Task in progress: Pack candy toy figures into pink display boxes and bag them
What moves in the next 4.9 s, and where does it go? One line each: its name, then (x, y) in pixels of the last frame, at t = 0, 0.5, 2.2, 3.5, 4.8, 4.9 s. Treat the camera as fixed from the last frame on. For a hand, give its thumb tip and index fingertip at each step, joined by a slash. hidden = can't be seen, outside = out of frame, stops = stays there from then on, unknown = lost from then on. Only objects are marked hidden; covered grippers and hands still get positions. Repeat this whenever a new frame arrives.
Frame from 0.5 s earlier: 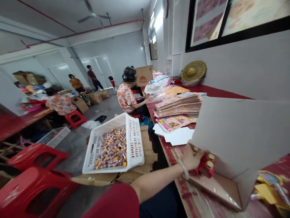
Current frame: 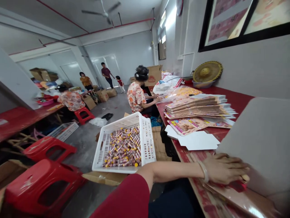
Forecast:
pink cardboard display box: (254, 179) (278, 175) outside (245, 154) (246, 151) (247, 150)
red candy toy figure: (239, 183) hidden (271, 162) hidden hidden hidden
purple candy toy figure: hidden (248, 199) (225, 176) stops
yellow candy toy figure: hidden hidden outside (248, 166) stops
yellow candy toy figure: hidden hidden hidden outside (249, 172) (249, 172)
left hand: (242, 178)/(248, 172) (238, 180)/(248, 175) outside (220, 150)/(215, 145) (219, 152)/(211, 146) (219, 152)/(212, 146)

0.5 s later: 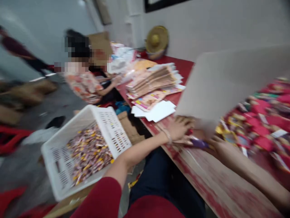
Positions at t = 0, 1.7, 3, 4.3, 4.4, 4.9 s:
pink cardboard display box: (211, 118) (237, 102) (194, 112) (194, 110) (195, 109) (195, 113)
purple candy toy figure: (198, 144) (184, 134) stops
yellow candy toy figure: hidden (234, 139) (196, 121) stops
yellow candy toy figure: hidden hidden (249, 149) (198, 125) stops
yellow candy toy figure: hidden (268, 117) (268, 117) (227, 119) (226, 119) (214, 137)
left hand: (192, 133)/(197, 126) (232, 183)/(265, 141) (178, 116)/(175, 112) (178, 117)/(172, 114) (178, 117)/(173, 114) (179, 118)/(175, 113)
right hand: (204, 144)/(203, 144) (245, 151)/(234, 137) (264, 155)/(255, 153) unknown

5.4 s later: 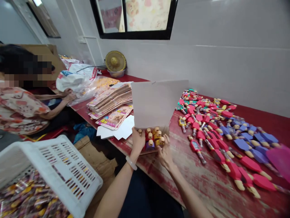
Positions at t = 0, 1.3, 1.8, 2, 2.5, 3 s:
pink cardboard display box: (153, 125) (145, 117) (146, 127) (152, 126) (144, 122) (144, 121)
yellow candy toy figure: (159, 142) hidden hidden hidden (153, 139) (153, 139)
green candy toy figure: hidden hidden hidden hidden (161, 133) (158, 128)
left hand: (142, 131)/(138, 128) (137, 135)/(128, 132) (147, 134)/(139, 127) (146, 134)/(144, 130) (139, 130)/(132, 123) (154, 135)/(154, 129)

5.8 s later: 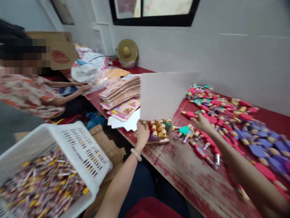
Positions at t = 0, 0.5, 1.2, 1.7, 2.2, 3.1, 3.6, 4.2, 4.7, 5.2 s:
pink cardboard display box: (156, 117) (153, 116) (154, 117) (152, 115) (148, 118) hidden hidden (186, 145) (161, 133) (155, 129)
green candy toy figure: (184, 130) (184, 130) (168, 130) (169, 128) (169, 128) hidden hidden hidden hidden hidden
green candy toy figure: hidden hidden hidden (201, 110) (193, 116) (172, 131) hidden hidden hidden hidden
left hand: (146, 123)/(143, 119) (144, 123)/(141, 119) (145, 122)/(142, 119) (146, 122)/(141, 121) (145, 122)/(139, 123) unknown
right hand: (192, 119)/(192, 115) (193, 128)/(188, 127) (169, 131)/(169, 129) (194, 115)/(192, 114) unknown

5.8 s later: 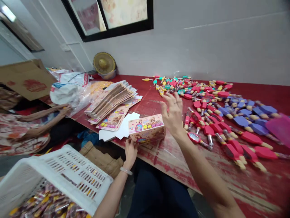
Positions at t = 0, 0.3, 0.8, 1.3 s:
pink cardboard display box: (147, 130) (146, 131) (187, 143) (185, 140)
left hand: (136, 144)/(136, 140) (130, 125)/(129, 123) (138, 133)/(138, 129) (133, 129)/(130, 124)
right hand: (162, 109)/(161, 103) (150, 120)/(152, 114) (174, 138)/(169, 128) (173, 130)/(177, 130)

